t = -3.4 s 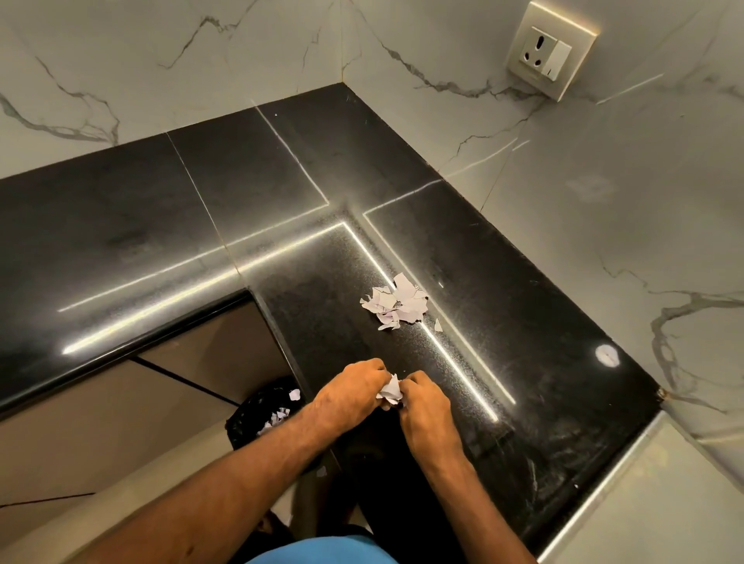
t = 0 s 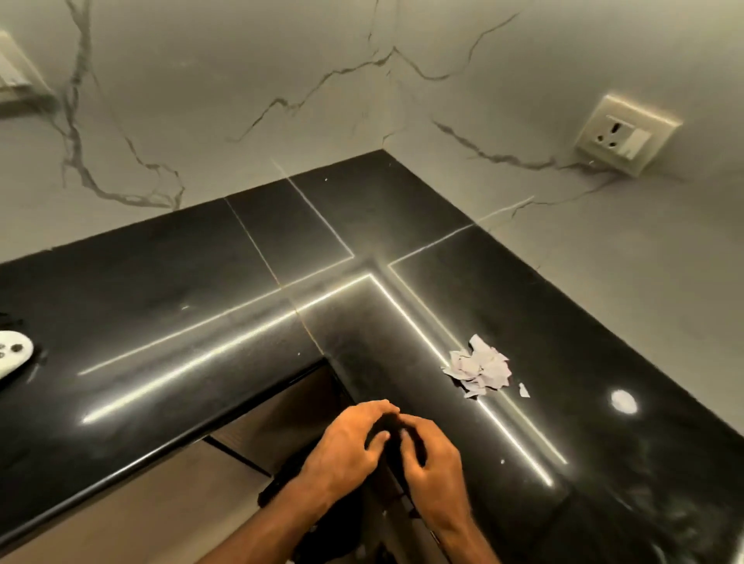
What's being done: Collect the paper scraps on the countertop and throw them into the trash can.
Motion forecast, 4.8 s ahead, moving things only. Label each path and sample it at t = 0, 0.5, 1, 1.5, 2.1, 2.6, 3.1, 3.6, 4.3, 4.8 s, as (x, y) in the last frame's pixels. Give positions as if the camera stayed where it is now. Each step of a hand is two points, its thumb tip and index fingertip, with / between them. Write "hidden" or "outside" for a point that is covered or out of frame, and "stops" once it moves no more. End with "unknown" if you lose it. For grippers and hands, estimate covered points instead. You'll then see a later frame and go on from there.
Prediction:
large pile of torn white paper scraps: (479, 367) (476, 364) (454, 396) (475, 416) (469, 435) (465, 427) (464, 422) (359, 439) (324, 476) (310, 491)
left hand: (388, 434)/(395, 404) (427, 469)/(426, 425) (436, 456)/(429, 399) (499, 449)/(459, 367) (474, 454)/(461, 397) (468, 433)/(461, 419) (456, 423)/(457, 420) (347, 446)/(353, 447) unknown
right hand: (405, 440)/(400, 421) (480, 375)/(499, 352) (463, 411)/(456, 383) (505, 403)/(500, 377) (481, 450)/(477, 406) (471, 436)/(473, 436) (473, 425)/(467, 433) (362, 446)/(369, 444) unknown

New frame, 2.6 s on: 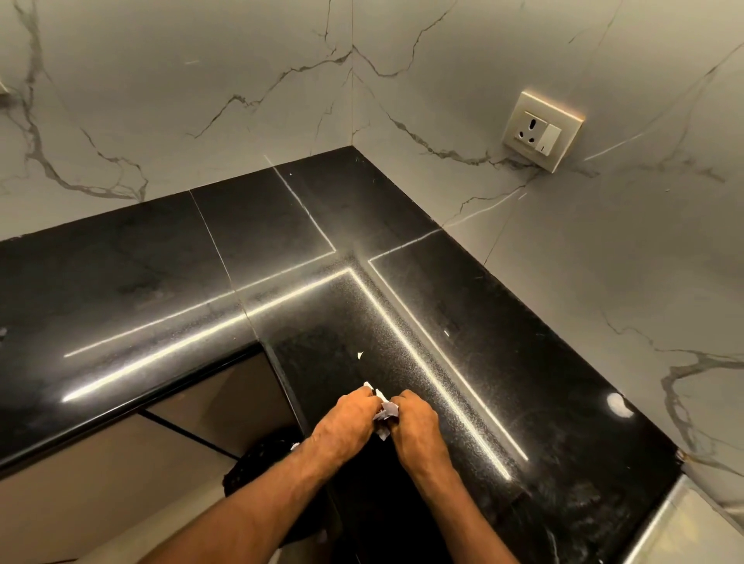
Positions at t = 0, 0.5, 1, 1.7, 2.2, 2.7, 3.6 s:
large pile of torn white paper scraps: (385, 413) (377, 409) (262, 422) (265, 461) (266, 475) stops
few tiny white paper bits: hidden (357, 407) (357, 407) (357, 407) (357, 407) (357, 407) (325, 427)
left hand: (381, 417)/(378, 405) (362, 406)/(370, 404) (257, 424)/(264, 425) unknown
right hand: (380, 420)/(383, 420) (379, 409)/(372, 416) (270, 424)/(278, 422) unknown

